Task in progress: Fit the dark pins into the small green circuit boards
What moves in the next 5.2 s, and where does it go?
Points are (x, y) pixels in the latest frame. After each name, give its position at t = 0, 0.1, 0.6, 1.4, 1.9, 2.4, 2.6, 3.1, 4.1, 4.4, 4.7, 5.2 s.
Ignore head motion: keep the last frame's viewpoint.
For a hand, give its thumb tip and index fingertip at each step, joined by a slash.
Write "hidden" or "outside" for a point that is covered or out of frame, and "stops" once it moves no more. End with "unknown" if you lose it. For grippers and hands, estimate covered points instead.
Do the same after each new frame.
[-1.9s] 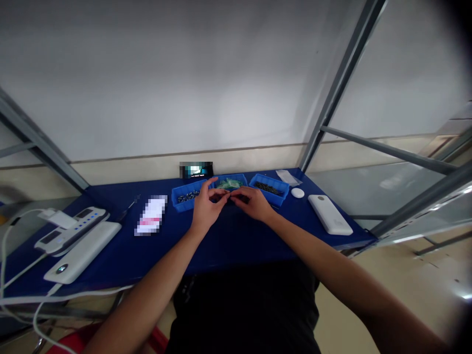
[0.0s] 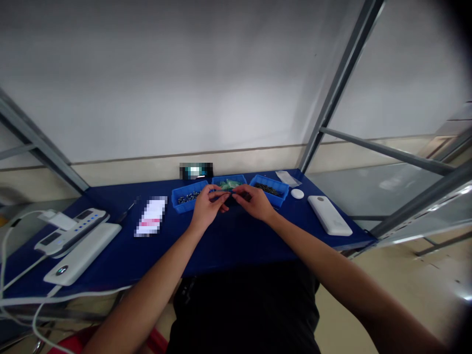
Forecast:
pile of dark pins: hidden hidden (247, 201) (247, 201) (247, 201) (242, 202) (238, 203) (239, 208) stops
small dark pin: (231, 194) (232, 195) (258, 181) hidden hidden hidden hidden hidden hidden hidden hidden hidden
left hand: (229, 195)/(220, 191) (232, 197)/(222, 193) (233, 200)/(229, 194) (233, 207)/(236, 200) (232, 208)/(236, 201) (235, 207)/(237, 196) (233, 205)/(235, 191) (228, 205)/(231, 195) (228, 203)/(231, 194) (232, 198)/(233, 194) (233, 199)/(235, 196) (231, 199)/(230, 192)
right hand: (234, 196)/(233, 192) (234, 196)/(233, 187) (257, 181)/(256, 180) (271, 224)/(263, 207) (254, 214)/(247, 197) (249, 203)/(242, 196) (244, 207)/(238, 199) (246, 186)/(239, 186) (243, 200)/(237, 199) (239, 196)/(236, 195) (237, 201)/(232, 199) (234, 199)/(235, 195)

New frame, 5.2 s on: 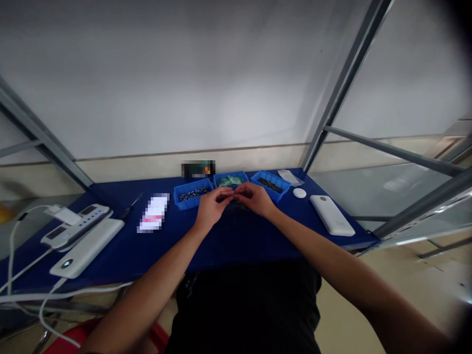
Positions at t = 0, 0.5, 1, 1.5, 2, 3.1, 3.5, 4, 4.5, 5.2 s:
left hand: (232, 197)/(232, 190) (231, 195)/(224, 180) (232, 197)/(233, 194) (232, 196)/(231, 188) (235, 197)/(236, 198) (230, 193)/(223, 188) (202, 182)/(197, 183) (226, 191)/(224, 190) (231, 197)/(232, 197) (231, 196)/(234, 188)

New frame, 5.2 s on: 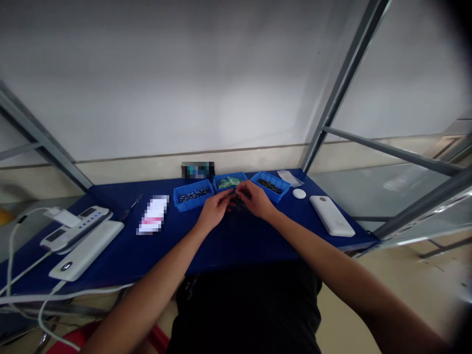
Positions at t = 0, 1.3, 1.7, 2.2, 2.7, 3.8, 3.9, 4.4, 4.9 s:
left hand: (230, 198)/(233, 189) (232, 202)/(228, 180) (233, 200)/(229, 180) (234, 199)/(238, 192) (230, 200)/(230, 199) (234, 199)/(237, 193) (234, 199)/(238, 194) (232, 197)/(230, 193) (233, 200)/(229, 198)

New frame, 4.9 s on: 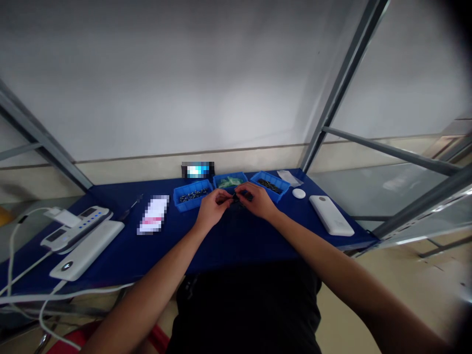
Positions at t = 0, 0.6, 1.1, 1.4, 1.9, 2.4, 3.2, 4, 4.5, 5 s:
small dark pin: (234, 195) (236, 196) (271, 176) hidden hidden hidden hidden hidden hidden hidden
left hand: (233, 200)/(230, 197) (235, 199)/(230, 191) (232, 197)/(231, 193) (231, 195)/(230, 193) (231, 196)/(231, 193) (231, 197)/(231, 194) (233, 199)/(238, 194) (234, 198)/(233, 189) (232, 197)/(237, 188) (229, 198)/(231, 196)
right hand: (240, 195)/(236, 194) (241, 198)/(239, 197) (275, 175)/(272, 176) (256, 188)/(253, 187) (246, 202)/(239, 202) (248, 200)/(242, 200) (240, 197)/(239, 192) (238, 201)/(233, 191) (238, 195)/(238, 193) (237, 197)/(236, 195)

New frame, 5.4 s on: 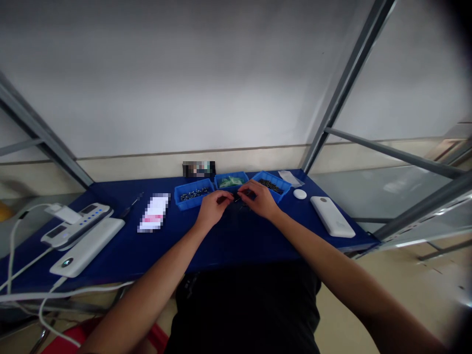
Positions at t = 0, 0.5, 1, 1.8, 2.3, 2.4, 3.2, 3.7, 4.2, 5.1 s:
small dark pin: (236, 195) (235, 196) (240, 190) (255, 179) hidden hidden hidden hidden hidden hidden
left hand: (231, 199)/(233, 199) (234, 199)/(233, 195) (232, 196)/(231, 189) stops
right hand: (241, 194)/(239, 193) (240, 199)/(236, 197) (240, 192)/(246, 189) (255, 180)/(258, 178) (255, 190)/(253, 190) (249, 199)/(248, 196) (250, 200)/(245, 200) (250, 198)/(243, 199) (245, 192)/(239, 185) (241, 196)/(236, 192)

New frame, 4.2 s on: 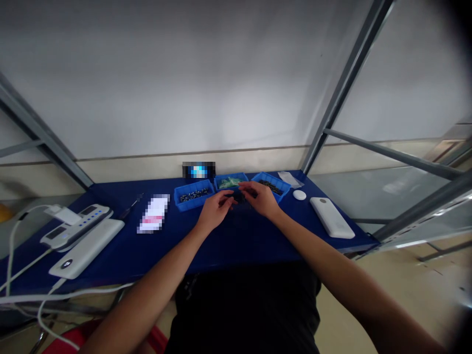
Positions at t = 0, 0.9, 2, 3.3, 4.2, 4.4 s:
small dark pin: (238, 190) (235, 193) (235, 195) (266, 174) hidden hidden
left hand: (233, 199)/(235, 193) (232, 195)/(233, 192) (233, 196)/(227, 184) (232, 197)/(231, 191) stops
right hand: (245, 192)/(239, 186) (241, 196)/(235, 193) (236, 202)/(236, 199) (267, 177)/(265, 176) (241, 205)/(231, 203) (243, 202)/(236, 203)

